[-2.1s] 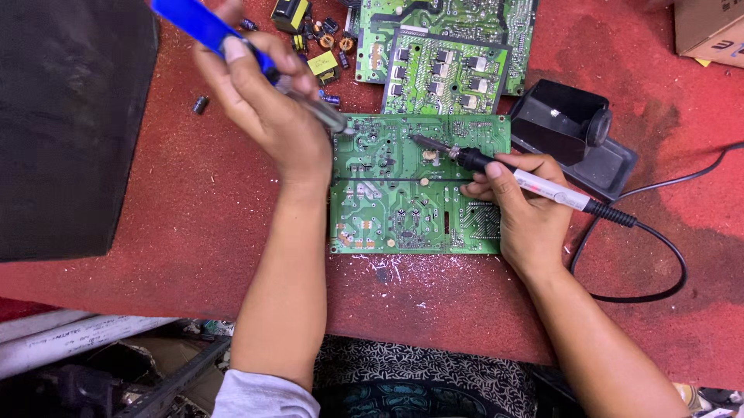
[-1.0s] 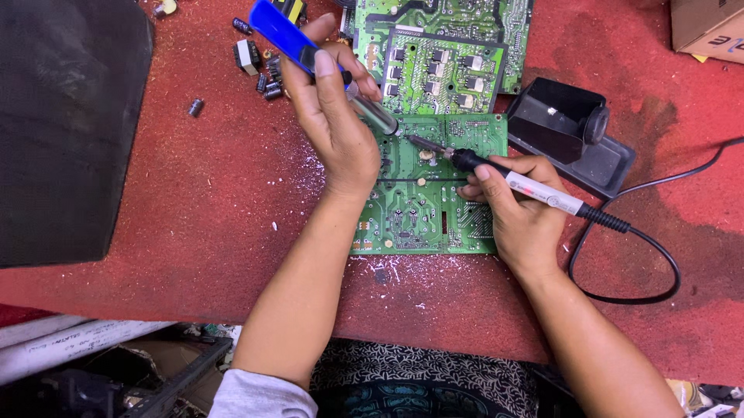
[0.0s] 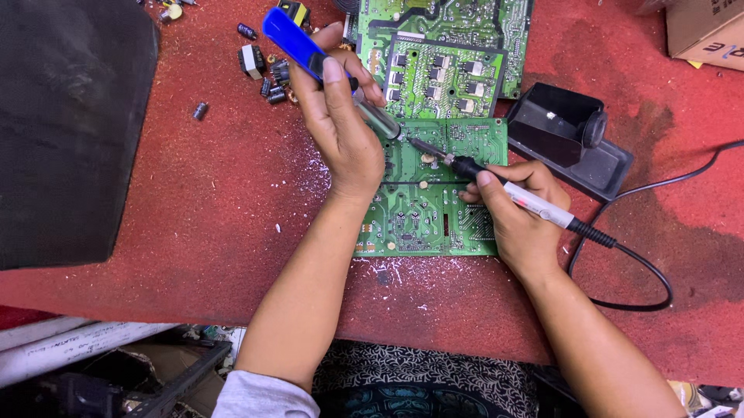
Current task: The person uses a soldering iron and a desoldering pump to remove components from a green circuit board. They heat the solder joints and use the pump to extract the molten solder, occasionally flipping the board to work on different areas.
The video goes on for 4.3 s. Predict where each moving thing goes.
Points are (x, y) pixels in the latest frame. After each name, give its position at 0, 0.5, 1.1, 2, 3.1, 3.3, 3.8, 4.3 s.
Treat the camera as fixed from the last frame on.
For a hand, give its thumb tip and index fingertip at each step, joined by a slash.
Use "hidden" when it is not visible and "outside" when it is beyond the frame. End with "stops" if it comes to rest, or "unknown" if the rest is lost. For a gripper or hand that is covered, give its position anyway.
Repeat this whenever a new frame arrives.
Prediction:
blue and silver desoldering pump: (335, 77) (337, 78) (339, 79) (268, 49) (301, 74) (315, 74) (336, 77) (340, 78)
white and black soldering iron: (509, 189) (503, 196) (503, 196) (526, 182) (518, 187) (517, 189) (508, 199) (504, 202)
left hand: (328, 67)/(336, 37) (331, 68)/(339, 39) (333, 69)/(342, 40) (265, 77)/(307, 68) (280, 56)/(297, 27) (302, 58)/(316, 28) (331, 66)/(340, 33) (337, 70)/(349, 38)
right hand: (482, 174)/(491, 175) (477, 179)/(489, 179) (476, 179)/(487, 179) (502, 168)/(510, 163) (492, 172)/(502, 169) (491, 173)/(500, 172) (479, 183)/(491, 181) (477, 187)/(489, 183)

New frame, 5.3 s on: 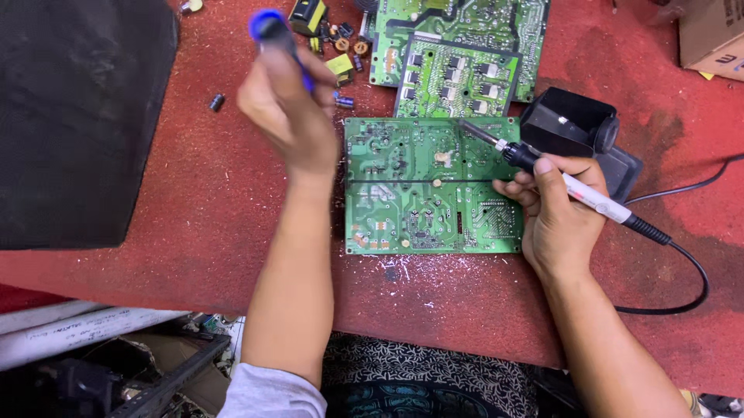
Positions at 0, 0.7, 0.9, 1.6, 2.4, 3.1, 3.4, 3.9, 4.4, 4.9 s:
blue and silver desoldering pump: (282, 46) (258, 59) (273, 59) (287, 58) (246, 64) (247, 60) (252, 60) stops
white and black soldering iron: (561, 181) (542, 180) (526, 186) (528, 190) (520, 162) (507, 158) (497, 178) (501, 185) (507, 188) (495, 200)
left hand: (270, 66)/(329, 74) (226, 38)/(242, 18) (244, 38)/(254, 12) (265, 37)/(288, 18) (225, 40)/(226, 18) (237, 38)/(237, 16) (240, 36)/(244, 17) (242, 38)/(249, 22) (240, 37)/(248, 26) (244, 38)/(254, 26)
right hand: (544, 160)/(550, 164) (521, 168)/(531, 158) (502, 174)/(514, 165) (509, 175)/(509, 172) (498, 150)/(503, 138) (487, 143)/(488, 140) (473, 163)/(469, 163) (475, 169)/(473, 170) (479, 169)/(477, 173) (467, 186)/(470, 182)

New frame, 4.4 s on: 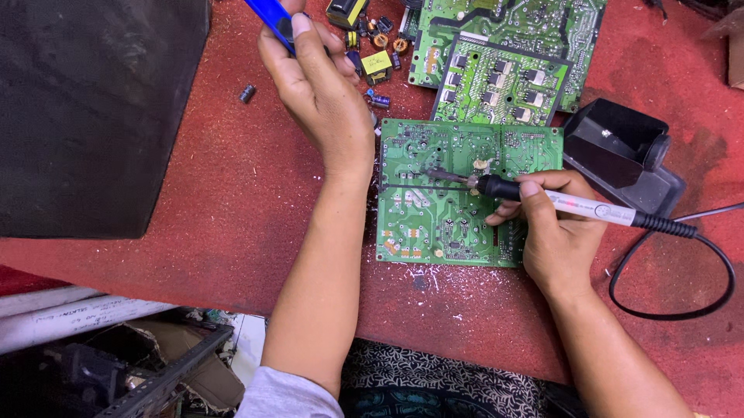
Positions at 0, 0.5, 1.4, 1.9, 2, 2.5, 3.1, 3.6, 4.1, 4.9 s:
blue and silver desoldering pump: (306, 52) (310, 53) (381, 62) (389, 65) (388, 64) (378, 63) (372, 62) (373, 62) (375, 62) (379, 64)
white and black soldering iron: (556, 202) (543, 214) (501, 255) (499, 255) (500, 255) (526, 240) (531, 238) stops
left hand: (296, 27)/(304, 16) (299, 28)/(309, 16) (374, 27)/(393, 19) (386, 31)/(403, 26) (383, 30)/(401, 24) (371, 28)/(382, 44) (364, 28)/(375, 43) (365, 26)/(377, 44) (367, 28)/(379, 42) (371, 28)/(382, 45)
right hand: (526, 181)/(523, 184) (513, 198)/(516, 194) (478, 244)/(485, 236) (477, 245)/(484, 240) (477, 244)/(483, 239) (502, 224)/(508, 217) (507, 221)/(511, 216) stops

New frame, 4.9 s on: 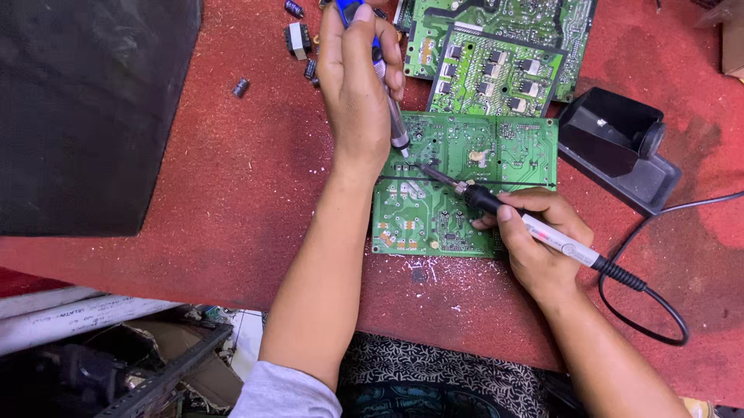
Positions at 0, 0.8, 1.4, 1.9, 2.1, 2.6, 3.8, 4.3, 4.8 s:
blue and silver desoldering pump: (373, 52) (378, 54) (380, 53) (381, 53) (381, 53) (393, 58) (299, 107) (321, 106) (269, 112)
white and black soldering iron: (528, 225) (513, 235) (511, 235) (506, 239) (506, 240) (542, 226) (599, 209) (620, 190) (538, 255)
left hand: (364, 16)/(376, 33) (370, 18)/(383, 27) (372, 17)/(391, 17) (374, 17)/(389, 22) (374, 19)/(391, 12) (394, 24)/(417, 11) (250, 63)/(262, 18) (282, 63)/(301, 21) (198, 94)/(235, 46)
right hand: (501, 207)/(505, 202) (487, 220)/(493, 210) (483, 220)/(490, 209) (479, 224)/(494, 220) (480, 227)/(494, 223) (521, 202)/(527, 203) (586, 181)/(590, 182) (617, 176)/(614, 163) (495, 261)/(517, 243)

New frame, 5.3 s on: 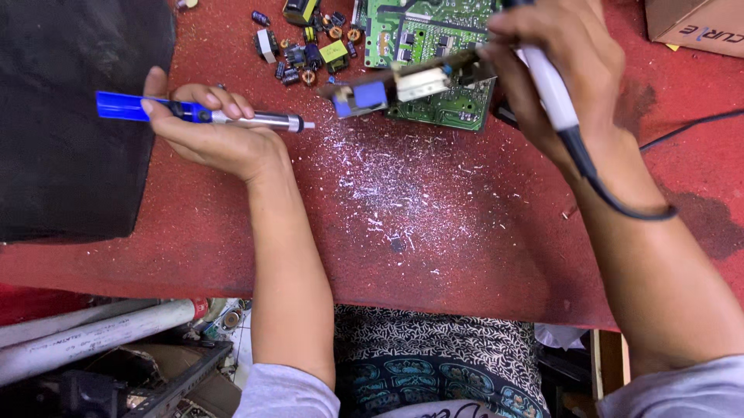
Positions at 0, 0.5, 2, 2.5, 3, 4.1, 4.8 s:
blue and silver desoldering pump: (206, 115) (219, 108) (299, 104) (274, 108) (239, 106) (308, 90) (318, 87)
white and black soldering iron: (536, 60) (548, 36) (567, 18) (571, 69) (472, 233) (518, 176) outside
green circuit board with a straight black line: (421, 81) (429, 82) (431, 77) (433, 91) (417, 160) (425, 148) (428, 146)
left hand: (149, 110)/(155, 68) (173, 93)/(184, 64) (252, 38)/(288, 49) (216, 52)/(256, 55) (189, 61)/(208, 55) (335, 78)/(323, 82) (368, 73)/(327, 64)
right hand: (488, 39)/(499, 30) (494, 39)/(509, 8) (516, 38)/outside (517, 55)/(531, 44) (460, 235)/(451, 223) (493, 177)/(503, 149) outside

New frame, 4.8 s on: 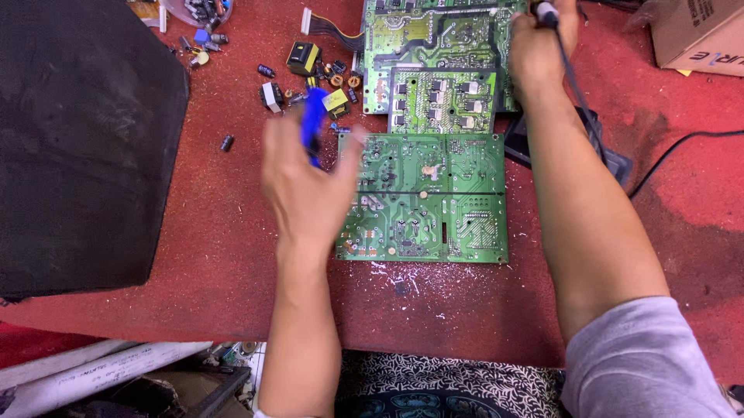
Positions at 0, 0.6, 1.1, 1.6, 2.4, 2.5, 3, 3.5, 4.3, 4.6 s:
blue and silver desoldering pump: (312, 145) (367, 254) (363, 225) (307, 255) (317, 135) (318, 132) (320, 108) (312, 190) (331, 252) (299, 201)
white and black soldering iron: (542, 9) (694, 8) outside (592, 218) (512, 61) (520, 54) (529, 12) (563, 229) (550, 254) (518, 251)
green circuit board with a straight black line: (421, 196) (426, 194) (431, 167) (431, 153) (428, 147) (427, 145) (420, 102) (416, 131) (416, 131) (398, 128)
olive green circuit board with a ribbon cable: (444, 49) (507, 15) (523, 89) (445, 222) (443, 226) (443, 226) (443, 226) (443, 226) (439, 185) (429, 179)
small gray-edged circuit board with black chips: (442, 102) (442, 102) (442, 102) (442, 102) (450, 71) (446, 67) (418, 18) (442, 53) stops
left hand: (358, 130)/(319, 122) (422, 263)/(399, 194) (426, 225)/(384, 171) (348, 247)/(331, 240) (349, 130)/(341, 130) (349, 128)/(338, 125) (346, 83)/(335, 77) (342, 167)/(324, 175) (363, 239)/(351, 221) (325, 193)/(321, 195)
right hand: (519, 13)/outside outside (694, 49)/outside (540, 195)/(579, 187) (494, 73)/(508, 39) (491, 69)/(510, 35) (489, 28)/outside (522, 230)/(545, 211) (490, 264)/(527, 229) (492, 250)/(492, 235)

